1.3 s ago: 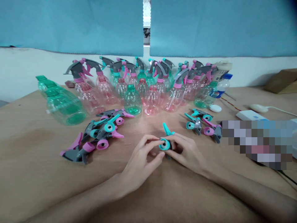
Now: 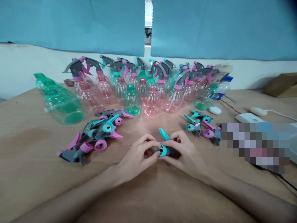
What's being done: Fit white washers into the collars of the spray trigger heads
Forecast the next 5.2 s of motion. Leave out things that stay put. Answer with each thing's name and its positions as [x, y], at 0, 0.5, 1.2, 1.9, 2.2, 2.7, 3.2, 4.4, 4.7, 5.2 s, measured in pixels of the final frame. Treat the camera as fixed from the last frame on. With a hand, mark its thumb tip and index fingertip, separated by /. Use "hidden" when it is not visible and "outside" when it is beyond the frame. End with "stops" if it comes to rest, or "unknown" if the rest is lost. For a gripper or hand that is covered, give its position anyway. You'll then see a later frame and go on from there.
teal and grey spray trigger head: [167, 149] [164, 148] [170, 136] [165, 143] [165, 143] [164, 149] [164, 149] [165, 148] [165, 148] [164, 151]
white washer: [161, 151] [160, 149] [156, 142] [152, 139] [153, 140] [161, 151] [163, 150] stops
left hand: [160, 153]/[164, 152] [158, 148]/[160, 153] [155, 140]/[154, 144] [156, 141]/[158, 145] [154, 138]/[156, 143] [161, 151]/[157, 150] [160, 157]/[164, 149] [163, 165]/[166, 157] [163, 164]/[168, 158] [164, 165]/[167, 161]
right hand: [162, 155]/[160, 147] [159, 156]/[157, 146] [166, 143]/[166, 135] [162, 153]/[161, 143] [162, 153]/[160, 143] [161, 161]/[157, 148] [162, 160]/[158, 148] [162, 159]/[159, 147] [163, 158]/[159, 147] [163, 161]/[158, 151]

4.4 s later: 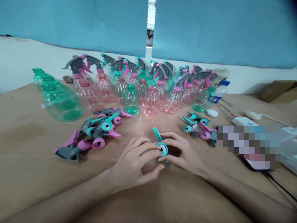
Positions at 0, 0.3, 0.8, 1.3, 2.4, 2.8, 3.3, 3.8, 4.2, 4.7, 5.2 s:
teal and grey spray trigger head: [163, 147] [163, 147] [162, 150] [162, 148] [162, 146] [167, 141] [181, 128] stops
white washer: [163, 149] [163, 150] [162, 150] [161, 151] [162, 149] [164, 143] [176, 127] stops
teal and grey spray trigger head: [105, 125] [105, 125] [105, 125] [105, 125] [105, 125] [105, 125] [105, 125] [105, 125] [105, 126] [136, 135] [158, 145]
white washer: [107, 126] [107, 126] [107, 126] [107, 126] [107, 126] [107, 126] [107, 126] [118, 129] [127, 132] [139, 135] [159, 147]
left hand: [160, 164]/[164, 157] [160, 163]/[165, 158] [161, 164]/[165, 160] [158, 158]/[162, 151] [156, 153]/[161, 147] [156, 155]/[163, 150] [150, 145]/[155, 140] [130, 126]/[129, 118] [114, 128]/[105, 125] [146, 138]/[142, 131] [162, 154]/[157, 142]
right hand: [160, 159]/[157, 147] [160, 158]/[157, 147] [160, 161]/[155, 151] [160, 159]/[156, 147] [160, 157]/[158, 146] [166, 149]/[162, 141] [174, 133]/[177, 125] [174, 132]/[179, 125] [169, 140]/[167, 135] [169, 144]/[164, 141] [160, 153]/[158, 143]

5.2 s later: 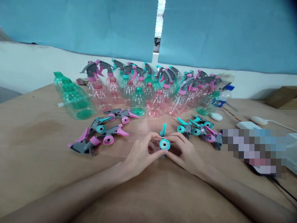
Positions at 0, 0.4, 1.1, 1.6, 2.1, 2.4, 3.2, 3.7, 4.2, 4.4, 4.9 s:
teal and grey spray trigger head: [164, 142] [169, 138] [167, 141] [167, 140] [168, 139] [168, 140] [167, 142] [167, 143] [165, 146] [165, 144] [171, 135]
left hand: [167, 152]/[162, 141] [163, 151]/[163, 143] [158, 152]/[160, 145] [161, 154]/[165, 145] [161, 157]/[167, 143] [161, 157]/[167, 143] [160, 149]/[163, 148] [160, 152]/[162, 150] [162, 153]/[159, 154] [162, 151]/[157, 154] [157, 145]/[158, 146]
right hand: [165, 151]/[163, 142] [168, 147]/[167, 137] [165, 150]/[160, 141] [166, 149]/[164, 139] [167, 147]/[165, 138] [167, 147]/[165, 138] [165, 150]/[161, 143] [165, 151]/[161, 144] [165, 155]/[162, 147] [165, 153]/[162, 145] [169, 145]/[170, 137]

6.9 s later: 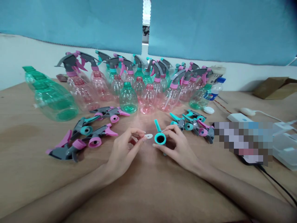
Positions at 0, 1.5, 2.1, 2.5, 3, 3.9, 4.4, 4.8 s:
teal and grey spray trigger head: [161, 138] [154, 146] [155, 145] [155, 145] [154, 146] [154, 145] [157, 144] [193, 115]
white washer: [148, 136] [155, 148] [156, 147] [156, 148] [155, 150] [155, 148] [156, 147] [187, 114]
left hand: [145, 138]/[143, 136] [151, 148]/[153, 147] [156, 161]/[160, 152] [158, 163]/[159, 155] [154, 157]/[156, 150] [156, 160]/[158, 151] [150, 149]/[153, 140] [146, 143]/[149, 138]
right hand: [157, 145]/[159, 141] [153, 155]/[152, 149] [154, 155]/[151, 145] [157, 154]/[151, 145] [155, 155]/[150, 146] [155, 154]/[150, 146] [154, 153]/[153, 144] [179, 119]/[187, 120]

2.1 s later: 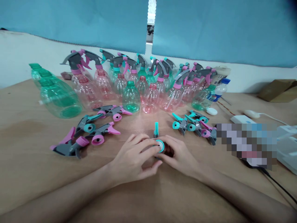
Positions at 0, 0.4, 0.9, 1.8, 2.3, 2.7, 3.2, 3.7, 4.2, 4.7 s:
teal and grey spray trigger head: [159, 144] [159, 144] [158, 145] [158, 144] [160, 142] [194, 114] [188, 118] [188, 125] [192, 128] [185, 126]
white washer: [160, 146] [159, 147] [158, 148] [159, 146] [159, 145] [188, 114] [181, 119] [181, 122] [185, 130] [177, 126]
left hand: [158, 160]/[163, 151] [160, 163]/[161, 154] [156, 156]/[158, 149] [158, 159]/[160, 150] [152, 148]/[155, 140] [149, 142]/[151, 137] [148, 140]/[149, 134] stops
right hand: [156, 154]/[153, 144] [159, 153]/[153, 145] [157, 154]/[152, 146] [157, 153]/[152, 146] [156, 152]/[155, 144] [182, 119]/[190, 120] [179, 125]/[180, 116] [177, 133]/[178, 120] [185, 129]/[193, 115] [181, 125]/[186, 113]

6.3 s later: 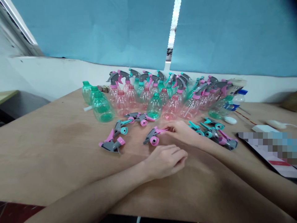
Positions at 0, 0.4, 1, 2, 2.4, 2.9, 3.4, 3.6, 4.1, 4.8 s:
pink and grey spray trigger head: [154, 135] [177, 137] [166, 135] [180, 137] stops
left hand: [183, 158]/[184, 161] [178, 147]/[172, 134] [173, 138]/[168, 133] [176, 142]/[179, 141] [176, 144]/[177, 140] [177, 145]/[177, 140] [178, 145]/[179, 140] [178, 145]/[178, 140] [176, 143]/[177, 140] [176, 141]/[177, 139]
right hand: [162, 131]/[161, 132] [175, 122]/[180, 129] [172, 145]/[171, 139] [177, 144]/[174, 136] [177, 144]/[173, 137] [177, 142]/[175, 138] [178, 144]/[176, 138] [177, 145]/[175, 138] [179, 144]/[174, 137] [177, 144]/[174, 140]

